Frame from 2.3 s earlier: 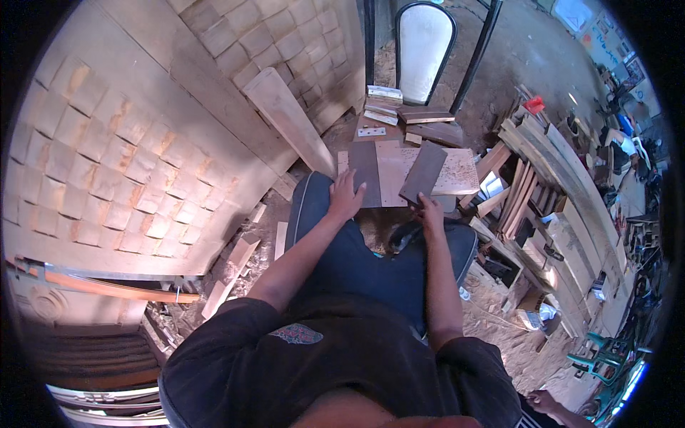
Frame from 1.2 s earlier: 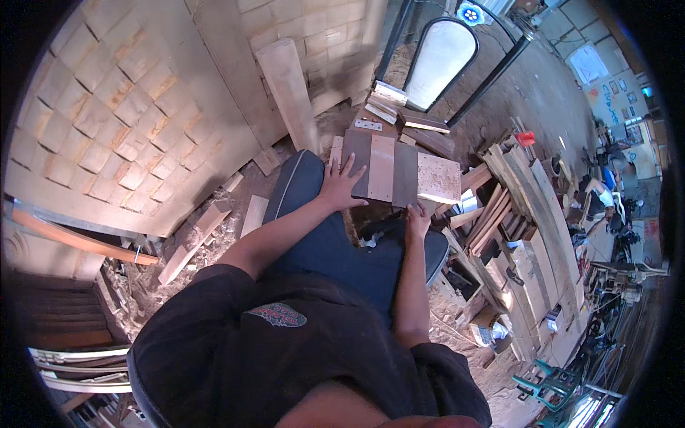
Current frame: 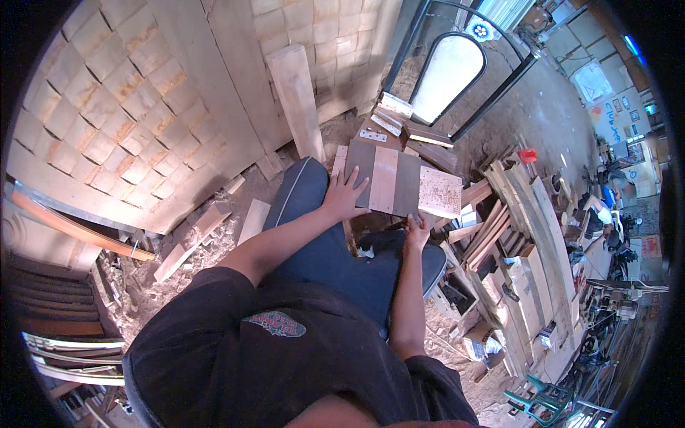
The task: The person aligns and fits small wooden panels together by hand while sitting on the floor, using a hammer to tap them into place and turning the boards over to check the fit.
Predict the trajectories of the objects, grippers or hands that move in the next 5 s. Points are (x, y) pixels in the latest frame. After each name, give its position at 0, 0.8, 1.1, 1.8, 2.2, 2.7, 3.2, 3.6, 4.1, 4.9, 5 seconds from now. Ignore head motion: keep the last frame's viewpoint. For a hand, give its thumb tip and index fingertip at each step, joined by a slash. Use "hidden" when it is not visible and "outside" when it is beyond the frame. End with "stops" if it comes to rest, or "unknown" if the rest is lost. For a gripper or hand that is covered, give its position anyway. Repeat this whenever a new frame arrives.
dark wooden panel: (429, 135) (429, 135) (429, 135) (429, 135) (429, 135) (429, 135) (424, 132) (424, 132) (463, 179) (437, 191) (426, 192)
right hand: (409, 214)/(416, 210) (391, 218)/(422, 195) (386, 218)/(418, 193) (387, 215)/(418, 193) (386, 216)/(419, 193) (424, 207)/(433, 202) (409, 142)/(419, 128) (423, 134)/(424, 129) (472, 206)/(470, 200) (433, 217)/(428, 217) (426, 216)/(418, 219)

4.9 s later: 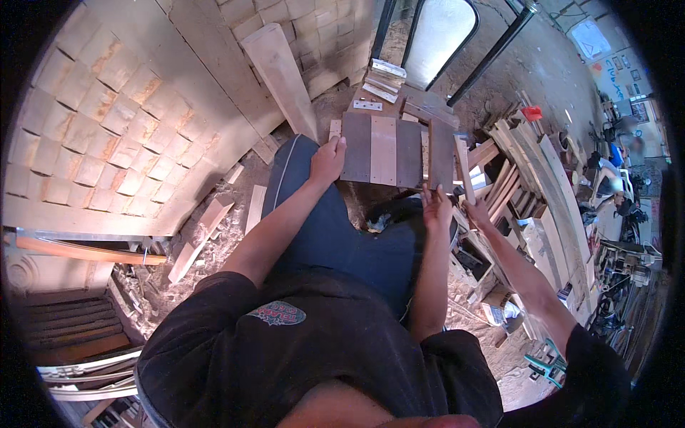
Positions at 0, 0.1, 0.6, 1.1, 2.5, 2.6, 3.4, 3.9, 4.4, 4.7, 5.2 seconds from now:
dark wooden panel: (441, 156) (430, 158) (436, 161) (433, 160) stops
left hand: (342, 140)/(339, 148) (343, 139)/(339, 147) (341, 141)/(336, 145) (347, 152)/(339, 135) (346, 156)/(332, 133) (346, 156)/(332, 133) unknown
right hand: (440, 184)/(434, 184) (432, 183)/(425, 187) (439, 186)/(438, 191) (435, 187)/(437, 189) (426, 186)/(440, 180) (426, 186)/(440, 180) (427, 185)/(440, 179) (425, 184)/(419, 184) stops

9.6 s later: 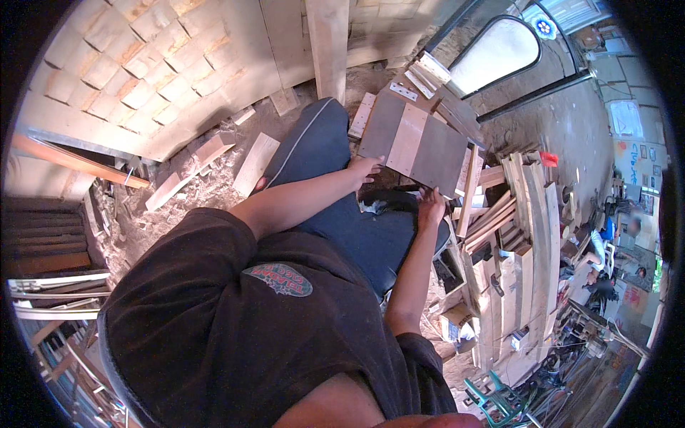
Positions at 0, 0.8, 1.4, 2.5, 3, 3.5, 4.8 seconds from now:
wooden-handled hammer: (469, 190) (472, 182) (439, 213) (447, 197) (468, 191) stops
left hand: (384, 159)/(379, 160) (388, 174)/(385, 174) (404, 156)/(412, 170) (393, 159)/(392, 169) (376, 196)/(363, 198) (368, 194)/(358, 193) outside
right hand: (439, 187)/(433, 184) (459, 201)/(468, 204) (421, 246)/(414, 249) (432, 211)/(428, 207) (472, 195)/(455, 193) (470, 190)/(453, 199) (431, 229)/(433, 231)

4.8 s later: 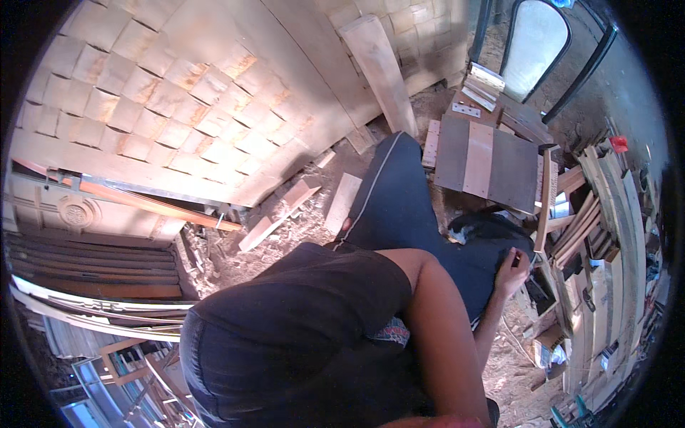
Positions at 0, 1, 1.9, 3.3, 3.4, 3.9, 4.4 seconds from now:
small pale wooden block: (487, 75) (487, 75) (487, 75) (487, 75) (487, 75) (487, 75) (483, 61)
left hand: outside outside outside (465, 143)/(465, 154) (472, 119)/(471, 121) (472, 78)/(475, 71) (468, 55)/(464, 58)

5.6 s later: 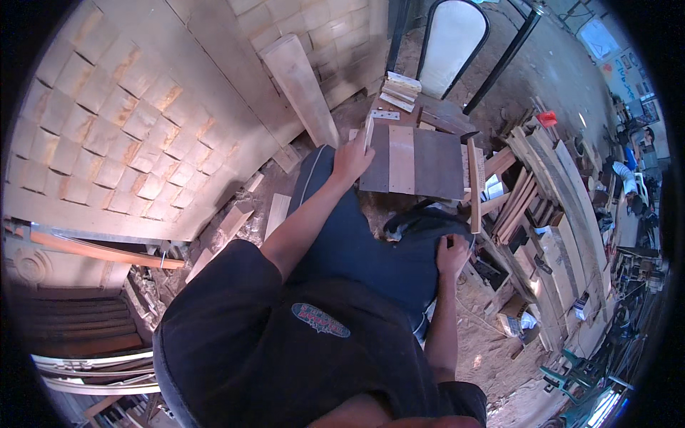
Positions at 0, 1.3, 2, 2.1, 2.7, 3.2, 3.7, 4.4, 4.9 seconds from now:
left hand: (370, 150)/(365, 130) (373, 155)/(359, 130) (370, 153)/(354, 127) (370, 152)/(354, 128) (359, 135)/(347, 124) (348, 127)/(344, 131) (333, 125)/(330, 120) (386, 84)/(386, 74) (389, 70)/(386, 68)
right hand: (445, 237)/(449, 238) (450, 233)/(454, 235) (449, 233)/(452, 235) (449, 233)/(452, 235) (448, 232)/(452, 234) (448, 232)/(451, 234) (448, 231)/(450, 234) (449, 224)/(451, 230) (450, 222)/(452, 227)

